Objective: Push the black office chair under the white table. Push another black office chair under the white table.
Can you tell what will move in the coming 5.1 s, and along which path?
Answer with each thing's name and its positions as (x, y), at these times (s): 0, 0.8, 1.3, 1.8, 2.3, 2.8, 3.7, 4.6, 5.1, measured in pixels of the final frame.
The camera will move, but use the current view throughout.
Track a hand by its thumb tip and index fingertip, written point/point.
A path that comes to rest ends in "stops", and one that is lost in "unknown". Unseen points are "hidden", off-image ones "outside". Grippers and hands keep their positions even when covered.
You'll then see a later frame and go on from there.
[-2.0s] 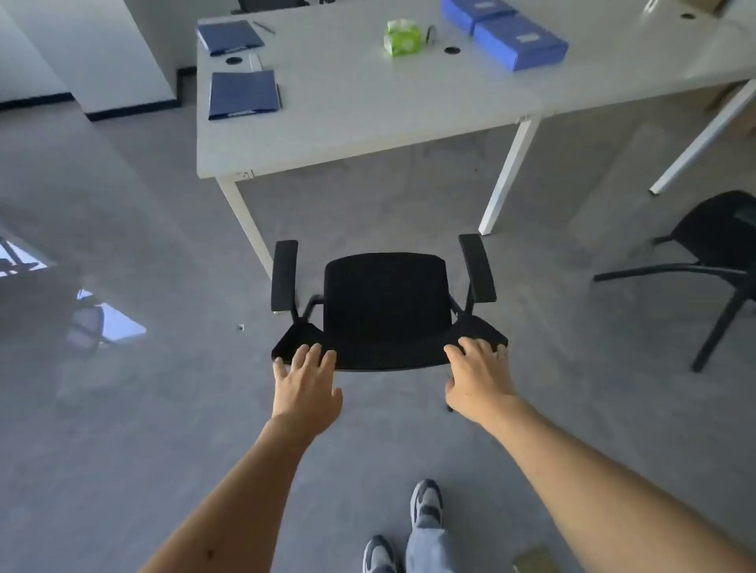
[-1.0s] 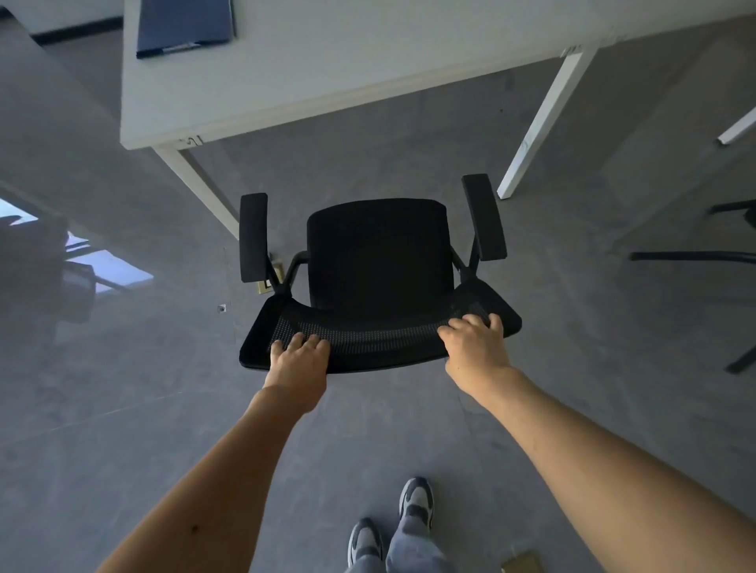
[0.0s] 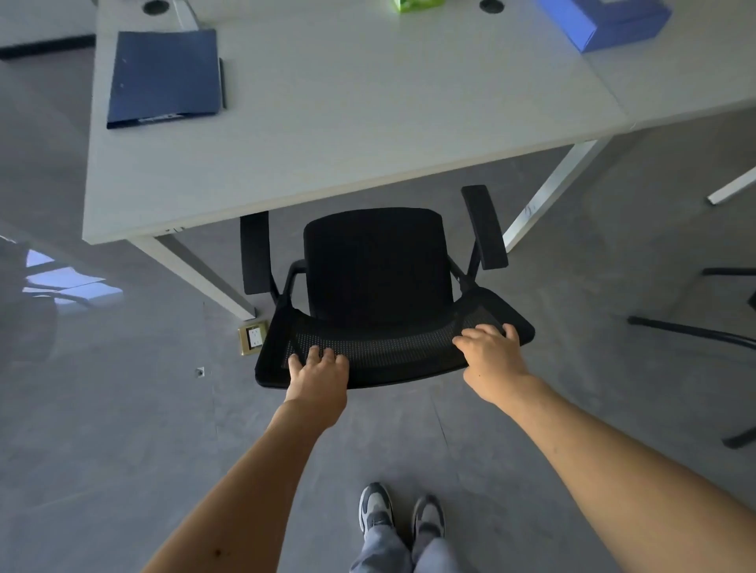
black mesh office chair: (383, 301) (403, 220) (410, 202) (413, 199) outside stops
left hand: (326, 384)/(336, 358) (350, 279)/(358, 264) (364, 238)/(368, 225) (370, 231)/(373, 224) (486, 195)/(482, 182) (709, 198)/(703, 184) outside outside outside
right hand: (474, 363)/(457, 339) (479, 258)/(463, 244) (485, 206)/(467, 197) (486, 200)/(467, 191) (576, 196)/(574, 178) outside outside outside outside

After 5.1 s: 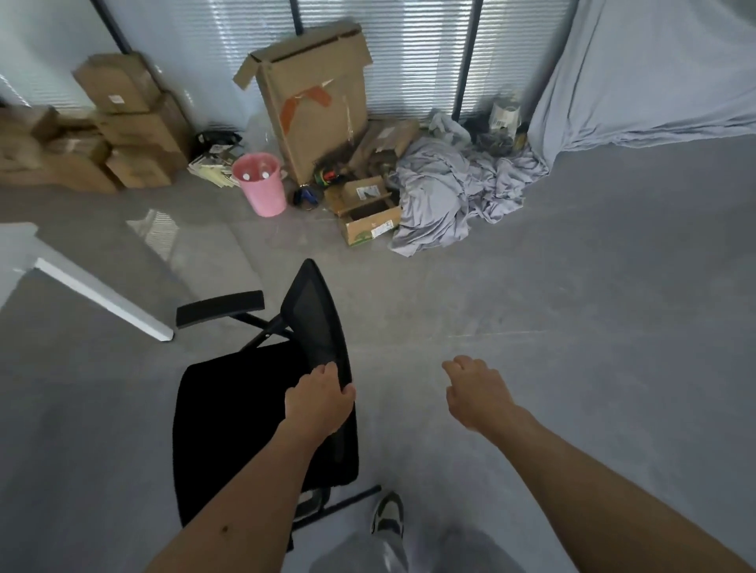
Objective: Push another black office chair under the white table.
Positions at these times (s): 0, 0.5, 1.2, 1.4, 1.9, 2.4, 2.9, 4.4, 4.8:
black mesh office chair: (266, 396) (276, 405) (276, 421) (281, 403) (275, 397) (244, 408) (220, 413) (16, 438) outside
left hand: (350, 383)/(333, 372) (351, 378)/(336, 386) (345, 385)/(332, 388) (348, 381)/(340, 384) (349, 388)/(340, 389) (328, 422)/(308, 412) (283, 442)/(270, 426) (52, 499)/(44, 479) outside
right hand: (454, 384)/(447, 362) (420, 319)/(406, 308) (339, 294)/(314, 289) (334, 294)/(310, 291) (339, 302)/(321, 315) (307, 319)/(300, 327) (279, 329)/(271, 338) (100, 370)/(83, 381) (44, 382)/(25, 390)

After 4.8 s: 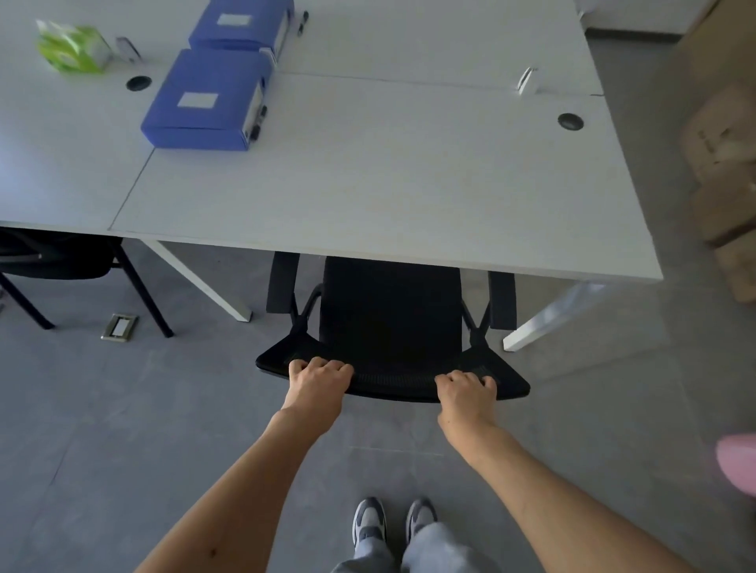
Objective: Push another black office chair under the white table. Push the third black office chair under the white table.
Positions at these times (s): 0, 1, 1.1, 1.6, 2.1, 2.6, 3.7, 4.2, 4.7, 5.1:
black mesh office chair: (391, 337) (411, 258) (410, 258) (412, 254) (515, 256) (515, 256) hidden hidden hidden hidden
left hand: (326, 393)/(346, 378) (346, 290)/(365, 280) (346, 288)/(365, 280) (444, 297)/(448, 279) (662, 273)/(661, 253) outside/(745, 226) outside (736, 47)/(721, 46) outside outside
right hand: (448, 408)/(440, 385) (458, 318)/(450, 302) (459, 314)/(449, 300) (532, 296)/(529, 288) (752, 310)/(753, 302) outside outside outside outside outside

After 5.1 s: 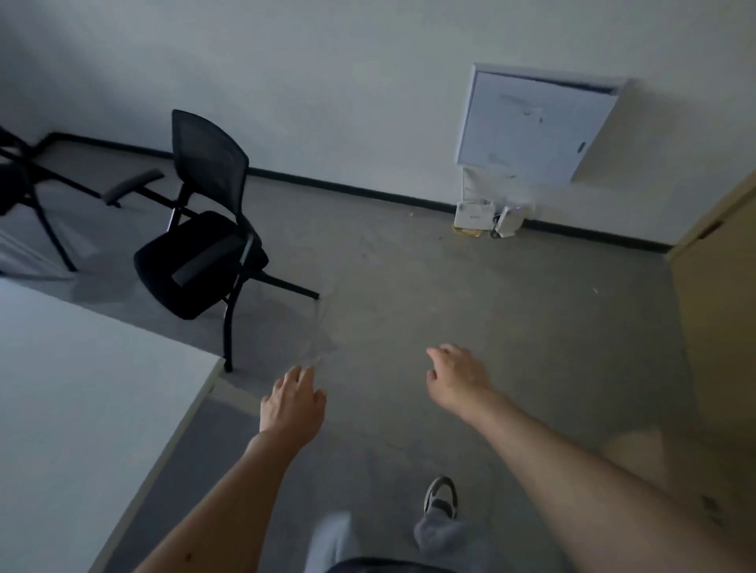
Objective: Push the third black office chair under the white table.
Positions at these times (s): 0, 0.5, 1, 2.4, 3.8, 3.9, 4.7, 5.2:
black mesh office chair: (203, 236) (203, 236) (203, 236) (203, 209) (180, 217) (173, 220) (132, 243) (95, 265)
left hand: (320, 391)/(312, 373) (323, 284)/(315, 277) (294, 210)/(288, 210) (234, 148)/(218, 152) (210, 160)/(198, 169) (203, 162)/(191, 171) (158, 179)/(145, 190) (120, 201)/(107, 214)
right hand: (431, 371)/(430, 353) (413, 270)/(411, 263) (359, 194)/(356, 191) (236, 112)/(229, 117) (177, 136)/(175, 148) (171, 140)/(168, 151) (121, 160)/(117, 174) (70, 181)/(71, 194)

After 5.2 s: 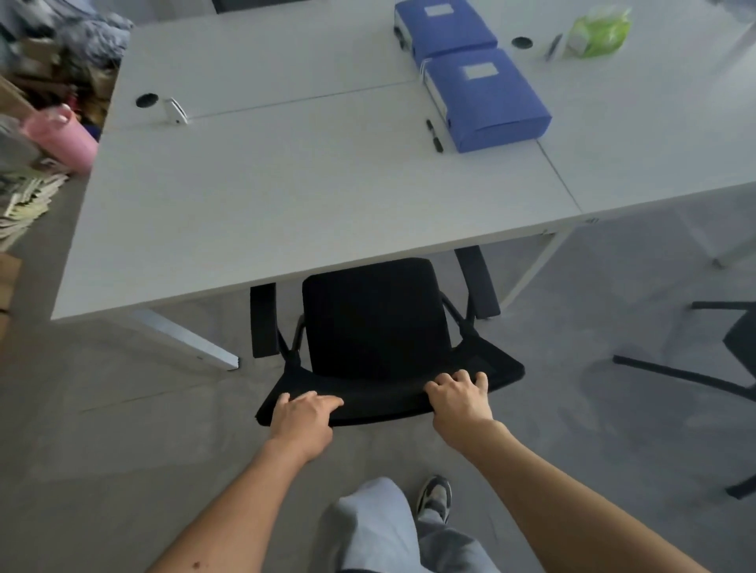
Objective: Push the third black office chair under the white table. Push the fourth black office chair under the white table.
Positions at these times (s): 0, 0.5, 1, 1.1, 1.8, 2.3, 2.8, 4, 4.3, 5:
black mesh office chair: (380, 345) (380, 316) (375, 309) (373, 310) (483, 271) stops
left hand: (317, 421)/(340, 394) (322, 348)/(344, 330) (302, 299)/(329, 289) (300, 301)/(328, 291) (407, 287)/(397, 268) (562, 327)/(563, 294) outside outside outside outside
right hand: (446, 407)/(431, 390) (436, 331)/(424, 318) (416, 287)/(405, 281) (416, 288)/(406, 282) (495, 296)/(495, 277) (706, 402)/(711, 394) outside outside outside outside

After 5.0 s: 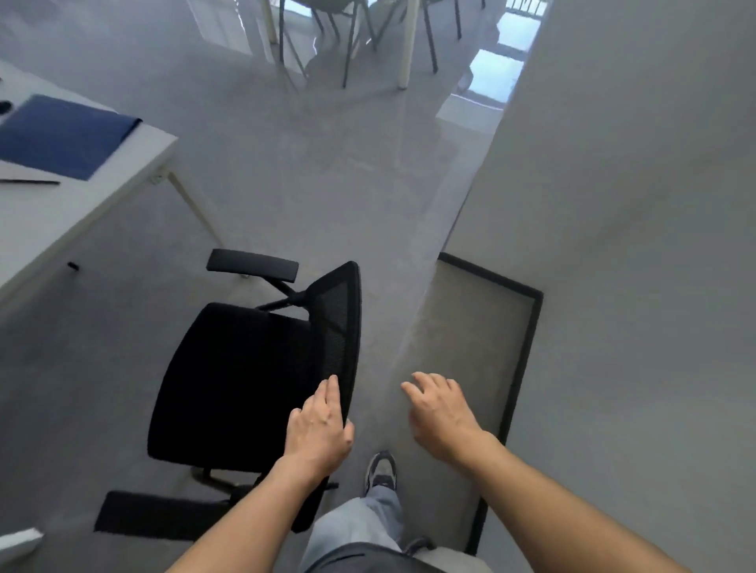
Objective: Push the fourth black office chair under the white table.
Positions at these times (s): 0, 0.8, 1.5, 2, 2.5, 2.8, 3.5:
black mesh office chair: (260, 384) (273, 387) (242, 380) (189, 369) (149, 356) (136, 352) (125, 354)
left hand: (349, 420)/(328, 376) (332, 435)/(310, 410) (273, 437)/(253, 408) (176, 434)/(166, 404) (98, 417)/(94, 386) (56, 401)/(55, 370) outside
right hand: (421, 415)/(409, 393) (357, 344)/(335, 331) (308, 338)/(296, 330) (229, 338)/(220, 329) (167, 323)/(161, 316) (130, 312)/(126, 303) (64, 296)/(66, 286)

